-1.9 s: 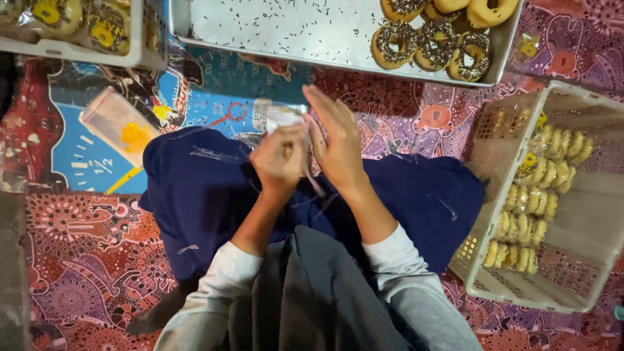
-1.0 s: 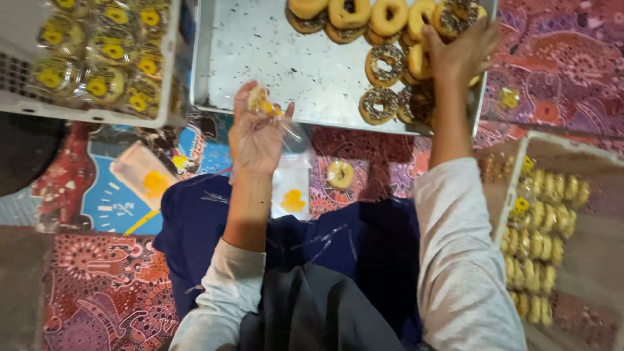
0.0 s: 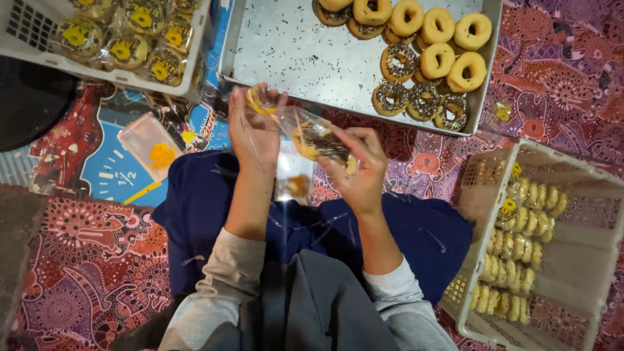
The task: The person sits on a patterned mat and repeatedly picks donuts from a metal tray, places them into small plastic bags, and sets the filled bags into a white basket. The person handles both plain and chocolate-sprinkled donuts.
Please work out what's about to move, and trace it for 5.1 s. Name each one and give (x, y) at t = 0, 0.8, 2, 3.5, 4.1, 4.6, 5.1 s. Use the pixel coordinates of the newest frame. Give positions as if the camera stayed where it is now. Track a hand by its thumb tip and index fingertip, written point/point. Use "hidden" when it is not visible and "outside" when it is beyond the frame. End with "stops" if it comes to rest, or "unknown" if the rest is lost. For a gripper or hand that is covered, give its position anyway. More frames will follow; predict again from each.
clear plastic bag with yellow label: (278, 119) (292, 125) (230, 233) (335, 175) (354, 169) (544, 252) hidden
chocolate-sprinkled donut: (322, 144) (297, 129) (231, 236) (337, 175) (354, 169) (544, 252) hidden
bagged donut: (346, 172) (346, 172) (346, 172) (353, 168) (348, 156) (534, 249) hidden
clear plastic bag with yellow label: hidden hidden hidden hidden hidden (305, 178) (318, 168)
left hand: (235, 97)/(248, 93) (252, 115)/(278, 98) (216, 212)/(219, 204) (316, 180)/(310, 179) (350, 181)/(344, 156) (305, 168)/(306, 159) (342, 180)/(352, 172)
right hand: (321, 157)/(335, 127) (301, 149)/(309, 119) (228, 215)/(216, 205) (340, 171)/(337, 175) (383, 159)/(368, 165) (544, 259)/(544, 249) (416, 194)/(438, 172)

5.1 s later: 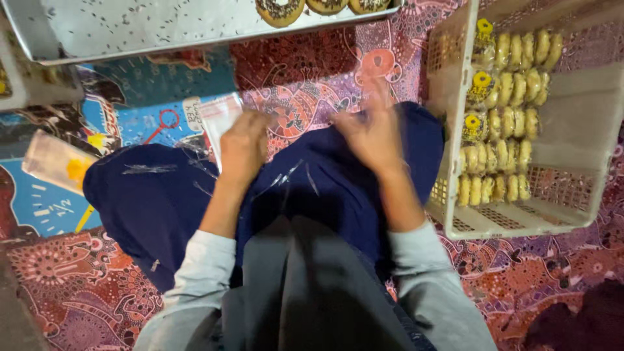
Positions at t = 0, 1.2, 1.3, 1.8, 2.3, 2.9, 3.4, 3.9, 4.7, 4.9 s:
clear plastic bag with yellow label: (224, 127) (253, 94) (259, 97) (215, 77) (162, 73) (184, 95) (178, 106) (151, 222) (152, 227) (170, 227)
chocolate-sprinkled donut: outside outside outside outside (266, 52) (201, 100) (175, 104) (151, 228) (153, 229) (182, 236)
left hand: (260, 130)/(266, 117) (231, 90)/(225, 81) (245, 95)/(239, 85) (166, 48)/(161, 42) (107, 59)/(131, 34) (123, 80)/(126, 39) (235, 173)/(175, 134) (125, 230)/(134, 223) (107, 252)/(93, 242) (106, 240)/(126, 218)
right hand: (344, 117)/(362, 81) (277, 102)/(281, 77) (273, 110)/(264, 92) outside (268, 67)/(275, 6) (218, 125)/(221, 89) (203, 128)/(197, 89) (140, 222)/(149, 218) (172, 222)/(159, 204) (175, 204)/(170, 205)

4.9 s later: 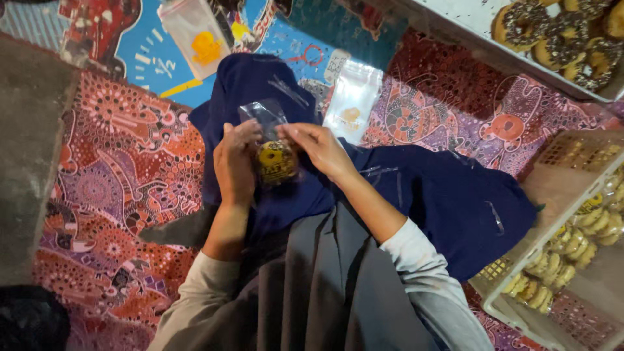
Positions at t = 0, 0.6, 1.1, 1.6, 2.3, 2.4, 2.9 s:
clear plastic bag with yellow label: (270, 146) (279, 118) (354, 116) hidden hidden hidden (418, 110)
chocolate-sprinkled donut: (275, 161) (286, 119) (358, 114) hidden hidden hidden (418, 110)
clear plastic bag with yellow label: hidden hidden (361, 83) (353, 94) (387, 67) (399, 87) (366, 62)
left hand: (229, 123)/(250, 115) (247, 118)/(248, 122) (334, 116)/(331, 113) (364, 99)/(366, 90) (397, 69)/(388, 31) (395, 41)/(386, 26) (353, 16)/(370, 24)
right hand: (293, 130)/(282, 128) (305, 98)/(306, 102) (363, 110)/(371, 93) (384, 88)/(394, 80) (395, 105)/(395, 87) (426, 100)/(422, 81) outside

